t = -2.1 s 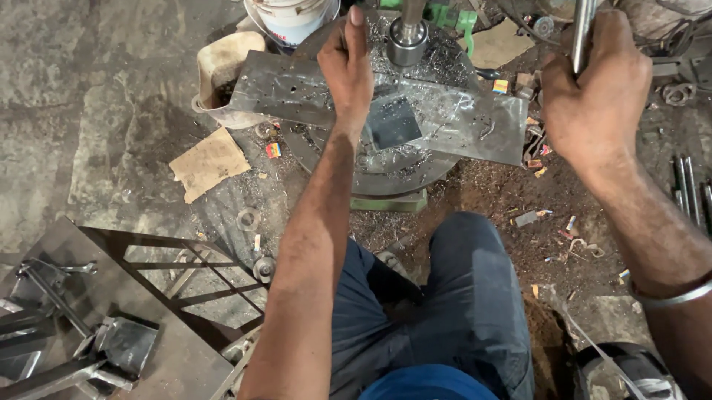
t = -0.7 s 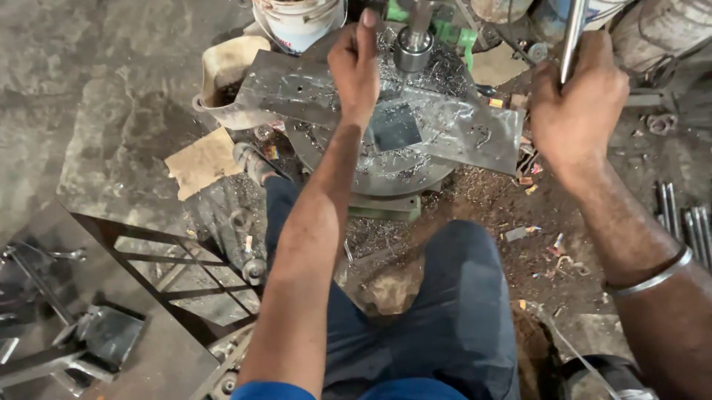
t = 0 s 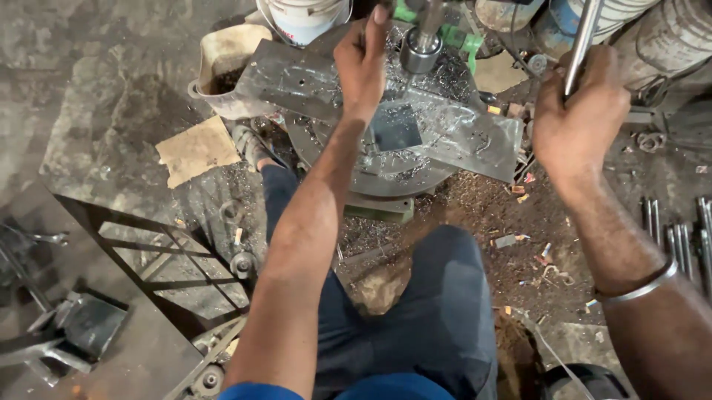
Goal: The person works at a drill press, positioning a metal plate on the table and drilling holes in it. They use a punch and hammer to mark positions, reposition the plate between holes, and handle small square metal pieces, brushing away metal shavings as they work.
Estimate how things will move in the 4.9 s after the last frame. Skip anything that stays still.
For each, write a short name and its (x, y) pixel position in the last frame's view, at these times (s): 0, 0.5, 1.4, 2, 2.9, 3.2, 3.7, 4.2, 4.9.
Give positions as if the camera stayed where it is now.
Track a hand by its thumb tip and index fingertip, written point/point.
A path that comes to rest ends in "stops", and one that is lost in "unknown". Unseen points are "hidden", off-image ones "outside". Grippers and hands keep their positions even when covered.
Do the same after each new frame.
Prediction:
steel drill press feed lever: (582, 44) (577, 57) (577, 59) (576, 58) (571, 50) stops
right hand: (561, 79)/(575, 72) (561, 89)/(572, 71) (564, 87)/(570, 72) (564, 84)/(569, 68) (555, 83)/(566, 70) (556, 80)/(564, 64) stops

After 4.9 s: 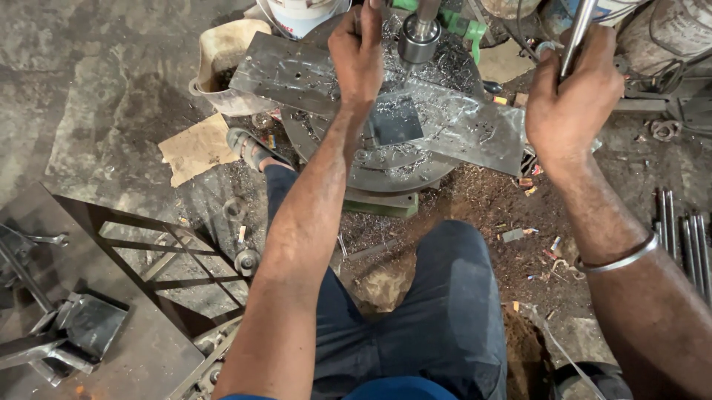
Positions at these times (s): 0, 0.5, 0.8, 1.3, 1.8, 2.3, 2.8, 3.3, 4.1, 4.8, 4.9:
right hand: (560, 61)/(572, 46) (556, 59)/(574, 43) (555, 57)/(574, 44) (558, 58)/(576, 39) (559, 61)/(577, 37) (558, 60)/(574, 41) (558, 53)/(574, 39) (558, 57)/(573, 41) (558, 54)/(576, 34) stops

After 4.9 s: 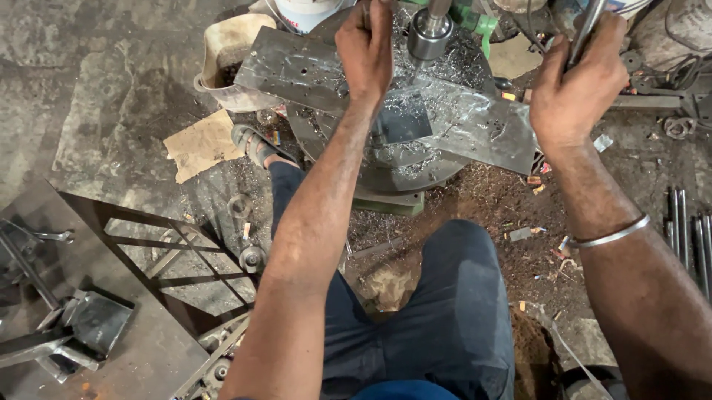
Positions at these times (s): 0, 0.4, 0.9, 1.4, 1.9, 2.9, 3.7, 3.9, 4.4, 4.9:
left hand: outside/(385, 22) outside/(382, 33) stops
right hand: (570, 51)/(588, 28) (568, 46)/(588, 25) (569, 48)/(589, 22) (567, 49)/(590, 19) (566, 47)/(587, 19) (565, 45)/(589, 14) stops

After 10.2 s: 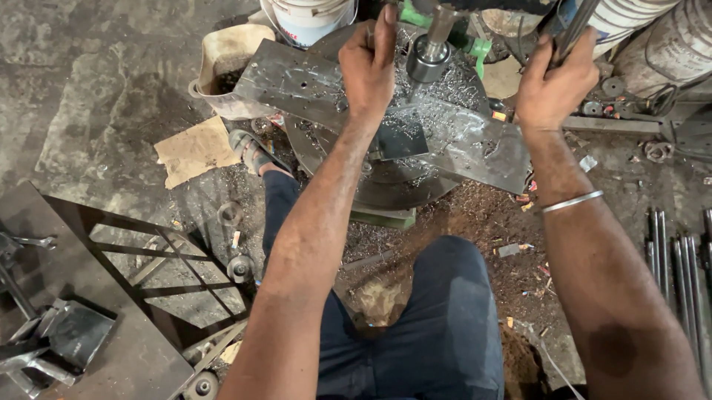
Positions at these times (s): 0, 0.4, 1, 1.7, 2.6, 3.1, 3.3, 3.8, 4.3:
steel drill press feed lever: (574, 31) (573, 29) (576, 25) (575, 27) (576, 25) (576, 24) (577, 24) (581, 13) (581, 12)
right hand: (552, 40)/(564, 36) (548, 39)/(561, 37) (551, 37)/(560, 35) (550, 36)/(563, 27) (551, 31)/(563, 24) (553, 31)/(571, 18) (552, 32)/(576, 15) (550, 30)/(568, 15) (549, 31)/(573, 9)

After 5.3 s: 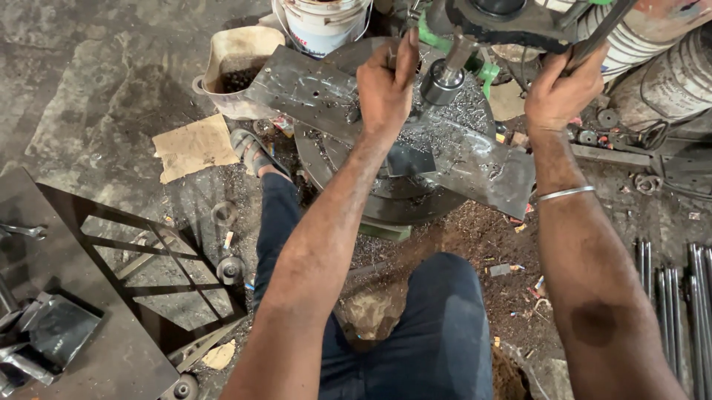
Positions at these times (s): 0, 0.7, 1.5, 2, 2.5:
steel drill press feed lever: (601, 34) (603, 32) (603, 25) (525, 60) (574, 41)
right hand: (567, 53)/(583, 36) (567, 48)/(586, 34) (565, 41)/(596, 26) (537, 49)/(542, 42) (558, 55)/(583, 38)

